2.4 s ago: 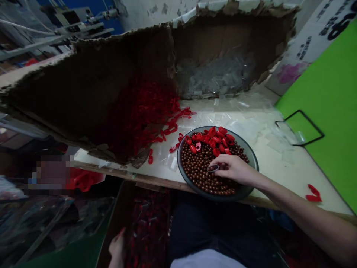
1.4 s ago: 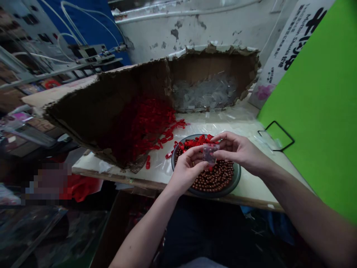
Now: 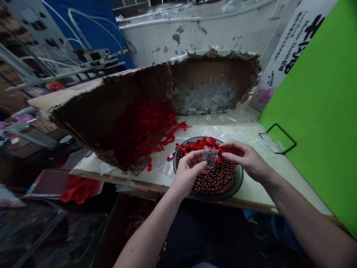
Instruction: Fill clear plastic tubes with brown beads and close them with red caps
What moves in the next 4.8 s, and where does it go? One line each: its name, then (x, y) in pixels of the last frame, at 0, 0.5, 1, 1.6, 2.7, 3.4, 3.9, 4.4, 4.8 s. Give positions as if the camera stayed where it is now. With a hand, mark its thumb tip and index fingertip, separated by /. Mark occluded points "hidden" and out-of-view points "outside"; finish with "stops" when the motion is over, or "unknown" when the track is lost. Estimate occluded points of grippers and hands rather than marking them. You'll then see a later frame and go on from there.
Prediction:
clear plastic tube: (209, 157) (208, 161) (210, 168) (210, 170) (211, 173) (216, 177) (183, 178) hidden hidden
red plastic cap: (220, 151) (222, 159) (221, 161) (220, 161) (220, 169) (226, 171) (191, 177) hidden hidden
left hand: (209, 162)/(208, 152) (207, 161)/(210, 157) (212, 166)/(215, 164) (213, 168)/(215, 167) (215, 169)/(214, 169) (225, 172)/(217, 173) (188, 179)/(187, 173) (138, 212)/(135, 209) (174, 170)/(174, 162)
right hand: (222, 155)/(219, 149) (223, 165)/(219, 162) (218, 171)/(212, 157) (217, 173)/(210, 160) (231, 147)/(221, 143) (216, 142)/(199, 148) (242, 137)/(222, 138) (238, 144)/(242, 143) (234, 143)/(238, 139)

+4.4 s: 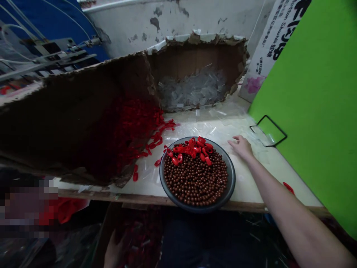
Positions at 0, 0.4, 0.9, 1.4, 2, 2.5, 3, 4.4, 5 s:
clear plastic tube: hidden hidden (242, 141) (210, 167) (201, 171) (195, 174) (204, 165) (192, 174) (195, 177)
red plastic cap: hidden hidden hidden hidden hidden hidden hidden (207, 157) (200, 171)
left hand: (126, 227)/(123, 223) (158, 183)/(158, 174) (192, 172)/(195, 165) (208, 168)/(210, 167) (151, 170)/(149, 165) (157, 170)/(157, 165) (176, 169)/(177, 163) (193, 172)/(195, 165) (198, 180)/(202, 174)
right hand: (229, 141)/(232, 138) (225, 140)/(229, 135) (243, 135)/(238, 137) (216, 164)/(213, 159) (205, 171)/(204, 176) (196, 179)/(193, 172) (206, 170)/(199, 160) (206, 160)/(209, 158) (203, 183)/(200, 170)

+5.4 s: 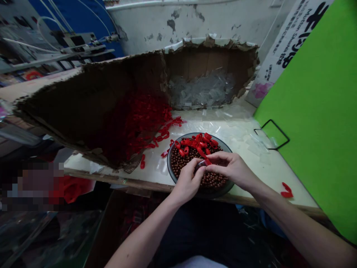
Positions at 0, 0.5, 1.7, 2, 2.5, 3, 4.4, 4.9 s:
clear plastic tube: (201, 165) (207, 175) hidden hidden hidden hidden hidden hidden
red plastic cap: (207, 161) (215, 167) hidden hidden hidden hidden hidden hidden
clear plastic tube: hidden hidden (198, 164) (203, 156) (202, 158) (201, 161) (212, 162) (214, 170)
left hand: (206, 166)/(208, 166) (212, 167)/(211, 172) (138, 210)/(138, 206) (162, 172)/(165, 169) (187, 168)/(191, 156) (192, 166)/(195, 154) (213, 172)/(211, 153) (214, 180)/(216, 161)
right hand: (208, 167)/(205, 159) (216, 132)/(207, 139) (199, 166)/(203, 166) (206, 159)/(208, 156) (201, 165)/(198, 168) (201, 165)/(198, 158) (222, 156)/(214, 154) (228, 169)/(223, 167)

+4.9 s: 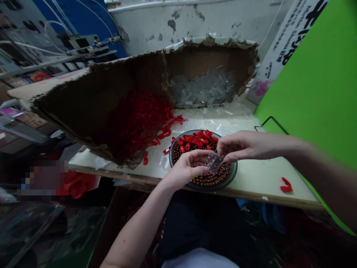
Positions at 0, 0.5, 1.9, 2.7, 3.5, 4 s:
clear plastic tube: (214, 162) (190, 151) (195, 158) (202, 153) (212, 155) (211, 163)
red plastic cap: hidden hidden (211, 152) (209, 148) (219, 152) (219, 160)
left hand: (213, 171)/(216, 154) (191, 150)/(191, 145) (203, 156)/(201, 153) (208, 153)/(209, 147) (220, 154)/(220, 154) (223, 164)/(218, 170)
right hand: (226, 160)/(222, 159) (216, 149)/(214, 150) (214, 149)/(210, 142) (215, 155)/(209, 144) (222, 134)/(212, 132) (206, 135)/(191, 138)

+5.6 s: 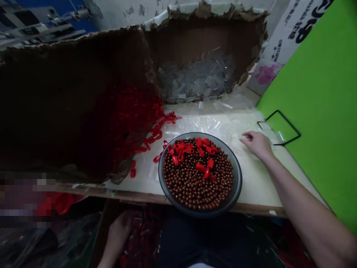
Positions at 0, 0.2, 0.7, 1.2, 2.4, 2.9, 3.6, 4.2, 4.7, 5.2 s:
clear plastic tube: hidden (233, 153) (214, 164) (196, 173) (201, 180) (193, 177) (207, 181) (207, 186) (200, 184) (202, 186)
red plastic cap: hidden hidden hidden hidden hidden (207, 158) (214, 169) (213, 181) (212, 176) (208, 184)
left hand: (134, 214)/(135, 214) (139, 194)/(142, 191) (197, 173)/(208, 174) (191, 166)/(199, 160) (203, 191)/(204, 171) (196, 180)/(196, 171) (214, 185)/(214, 183) (211, 190)/(215, 186) (202, 186)/(205, 182) (207, 188)/(210, 187)
right hand: (239, 138)/(241, 135) (231, 155)/(229, 147) (216, 180)/(211, 182) (197, 181)/(193, 176) (215, 172)/(208, 166) (211, 164)/(206, 158) (211, 180)/(214, 169) (216, 189)/(210, 177) (213, 172)/(209, 170) (210, 188)/(205, 177)

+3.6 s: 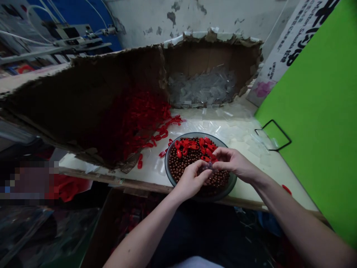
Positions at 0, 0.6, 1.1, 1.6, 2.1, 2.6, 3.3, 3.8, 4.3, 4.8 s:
clear plastic tube: (208, 168) (207, 172) (201, 171) (203, 171) (206, 176) (210, 182) (149, 203) hidden hidden hidden
red plastic cap: (214, 159) (212, 168) (212, 165) (208, 169) (214, 172) (219, 177) (158, 200) hidden hidden hidden
clear plastic tube: hidden hidden hidden hidden hidden hidden hidden hidden (252, 148) (209, 165)
left hand: (213, 170)/(213, 170) (211, 174)/(214, 173) (203, 170)/(206, 170) (207, 173)/(209, 174) (211, 172)/(211, 176) (216, 174)/(214, 182) (158, 203)/(159, 203) unknown
right hand: (211, 166)/(214, 159) (215, 173)/(210, 166) (213, 161)/(210, 160) (210, 171)/(206, 165) (210, 150)/(204, 153) (201, 151)/(198, 155) (223, 141)/(218, 142) (248, 143)/(248, 142) (246, 152)/(247, 144) (210, 165)/(207, 165)

